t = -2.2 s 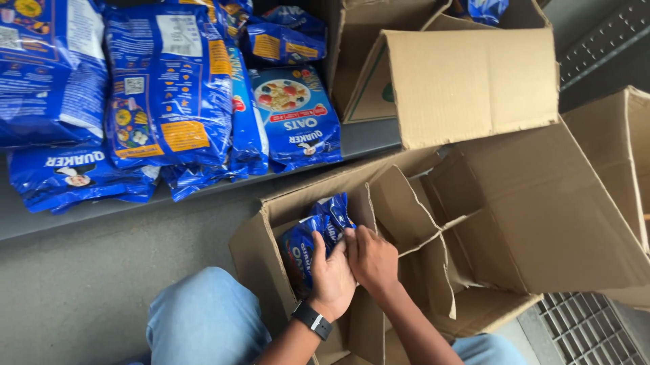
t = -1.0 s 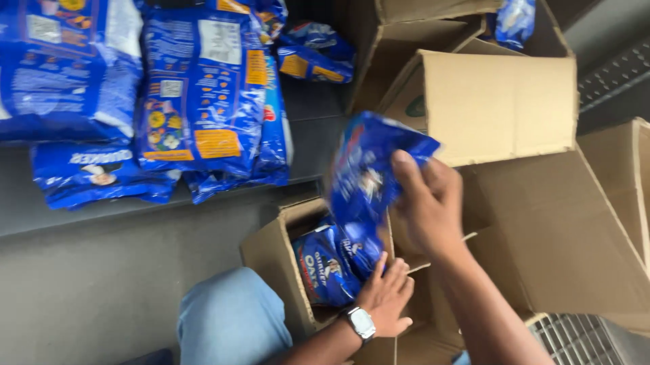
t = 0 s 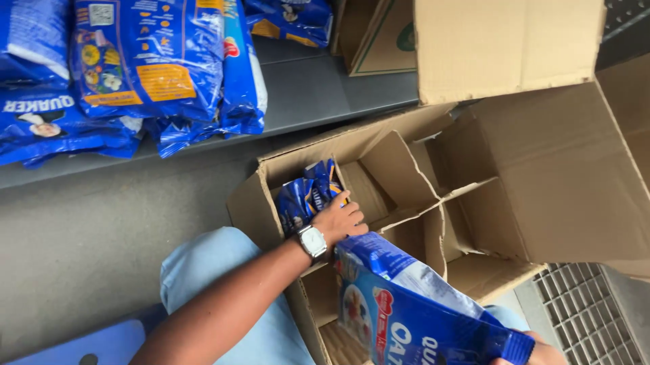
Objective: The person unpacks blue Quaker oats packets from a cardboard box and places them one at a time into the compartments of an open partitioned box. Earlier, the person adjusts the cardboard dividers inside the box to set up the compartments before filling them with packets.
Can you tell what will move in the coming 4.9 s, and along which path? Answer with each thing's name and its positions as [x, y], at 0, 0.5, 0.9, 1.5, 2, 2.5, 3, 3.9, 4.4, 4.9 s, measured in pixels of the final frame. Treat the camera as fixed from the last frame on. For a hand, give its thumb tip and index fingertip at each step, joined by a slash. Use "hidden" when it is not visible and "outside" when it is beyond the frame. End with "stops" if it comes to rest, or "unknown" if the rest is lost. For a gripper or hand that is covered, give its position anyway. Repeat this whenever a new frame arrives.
blue Quaker oats packet: [421, 309] [414, 312] [372, 311] [333, 312] [332, 315] [332, 306] stops
blue Quaker oats packet: [148, 49] [148, 49] [148, 49] [148, 49] [148, 49] [148, 49] [148, 49] [148, 49] [130, 23] [203, 70]
left hand: [356, 232]/[359, 229] [343, 252]/[367, 232] [340, 253]/[368, 231] [336, 251]/[361, 230] [344, 254]/[361, 228] [337, 271]/[364, 227] [343, 250]/[363, 228] [366, 251]/[366, 231] [365, 246]/[363, 232] [356, 253]/[372, 227]
right hand: [492, 349]/[483, 335] [471, 340]/[467, 335] [397, 330]/[413, 334] [322, 322]/[344, 329] [324, 296]/[339, 311] [391, 295]/[400, 272] [397, 296]/[398, 283] [238, 149]/[248, 166] [184, 102]/[183, 132] [298, 61]/[293, 100]

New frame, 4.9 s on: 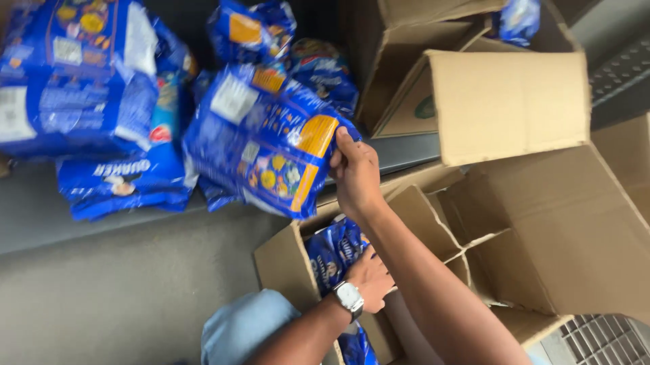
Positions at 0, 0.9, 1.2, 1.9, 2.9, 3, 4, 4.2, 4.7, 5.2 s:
blue Quaker oats packet: [266, 140] [496, 331] [458, 351] [437, 342] [392, 330] [395, 328] [388, 333] stops
cardboard divider grid: [442, 259] [442, 259] [442, 259] [442, 259] [442, 259] [442, 259] [433, 258] [424, 254] [417, 255] [424, 252]
left hand: [385, 298]/[399, 272] [385, 296]/[390, 270] [381, 293]/[390, 269] [383, 281]/[392, 264] [386, 278]/[390, 264] [385, 278]/[389, 264] [406, 324]/[399, 263] [397, 324]/[402, 265] [399, 342]/[397, 286] [399, 333]/[402, 276]
right hand: [344, 131]/[338, 162] [597, 349]/outside outside outside outside outside [423, 333]/[433, 314] [410, 342]/[412, 326] [405, 351]/[408, 318] [434, 273]/[438, 236]

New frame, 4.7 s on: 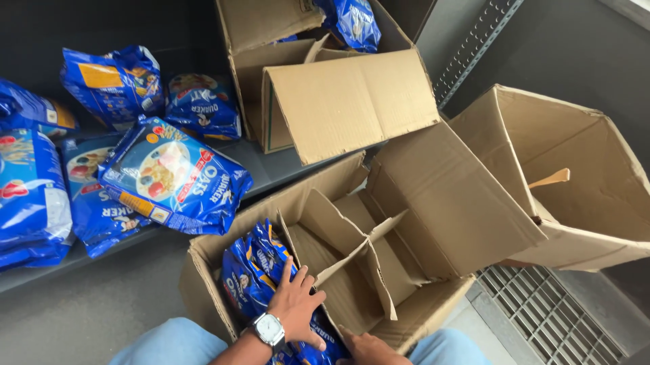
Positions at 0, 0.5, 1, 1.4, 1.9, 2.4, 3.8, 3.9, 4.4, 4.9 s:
blue Quaker oats packet: [176, 175] [176, 175] [176, 175] [176, 175] [176, 175] [178, 171] [297, 189] [298, 186] [295, 218] [293, 234]
cardboard divider grid: [342, 261] [340, 253] [343, 260] [337, 264] [328, 256] stops
left hand: [324, 349]/[319, 293] [324, 340]/[322, 282] [296, 364]/[324, 291] [316, 326]/[329, 304] [326, 320]/[331, 312] [331, 318]/[327, 292] [329, 335]/[330, 294] stops
right hand: [341, 360]/[342, 326] [352, 273]/[348, 236] [363, 259]/[353, 237] [290, 229]/[301, 240] [267, 221]/[276, 231] [238, 199]/[246, 206] [355, 170]/[350, 169] [355, 172]/[352, 169] [329, 205]/[329, 201] [312, 231]/[315, 228]

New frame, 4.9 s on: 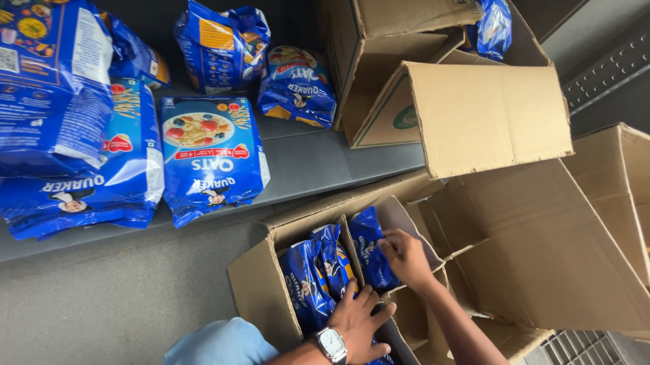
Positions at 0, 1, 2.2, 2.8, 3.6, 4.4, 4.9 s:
blue Quaker oats packet: [372, 247] [364, 258] [358, 243] stops
blue Quaker oats packet: [211, 156] [211, 156] [208, 151] [248, 177] [253, 182] [468, 264] [440, 231]
left hand: [388, 350]/[391, 304] [383, 353]/[388, 295] [391, 311]/[393, 288] [382, 322]/[388, 292] [383, 337]/[385, 287] [390, 337]/[382, 294] [381, 334]/[384, 282]
right hand: [382, 242]/[384, 239] [358, 227]/[372, 239] [252, 178]/[253, 199] [308, 182]/[309, 192] [275, 211]/[275, 234] [528, 231]/[534, 243] [478, 227]/[500, 237]

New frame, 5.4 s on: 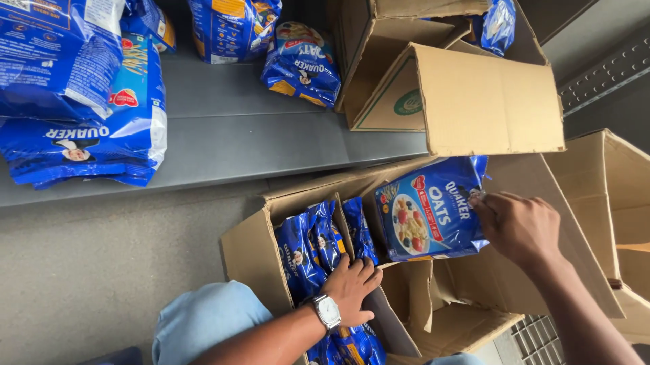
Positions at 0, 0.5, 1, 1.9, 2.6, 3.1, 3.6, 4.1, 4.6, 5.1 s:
blue Quaker oats packet: [432, 211] [427, 211] [417, 205] [384, 222] stops
open cardboard box with flaps: [404, 268] [404, 268] [404, 268] [404, 268] [386, 261] [398, 262] stops
left hand: [371, 317]/[377, 268] [371, 315]/[377, 267] [370, 311]/[377, 264] [370, 318]/[378, 267] [370, 317]/[377, 265] [370, 315]/[375, 264] [372, 316]/[381, 264] [371, 317]/[380, 265] [372, 312]/[384, 264] [390, 310]/[371, 284]
right hand: [477, 202]/[491, 215] [469, 200]/[490, 218] [451, 179]/[468, 195] [387, 238]/[386, 238] [419, 227]/[427, 206] [544, 217]/[543, 205] [438, 203]/[439, 211] [402, 210]/[389, 221] [412, 210]/[417, 219] [418, 282]/[432, 253]

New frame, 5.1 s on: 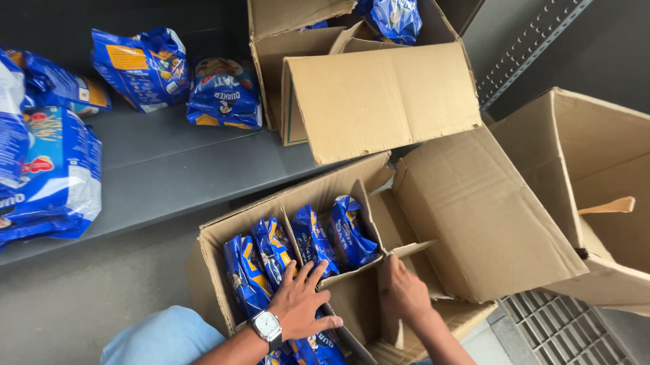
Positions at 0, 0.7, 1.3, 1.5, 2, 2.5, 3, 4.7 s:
left hand: [337, 324]/[323, 298] [341, 314]/[327, 299] [384, 319]/[380, 305] [397, 334]/[396, 324] [399, 312]/[391, 298] [419, 325]/[398, 305] [421, 290]/[400, 288] outside/[365, 362]
right hand: [382, 292]/[392, 259] [358, 223]/[367, 202] [362, 198]/[354, 215] [351, 203]/[340, 221] [352, 227]/[351, 230] [365, 250]/[376, 222] [350, 250]/[367, 221] [365, 215]/[369, 216]

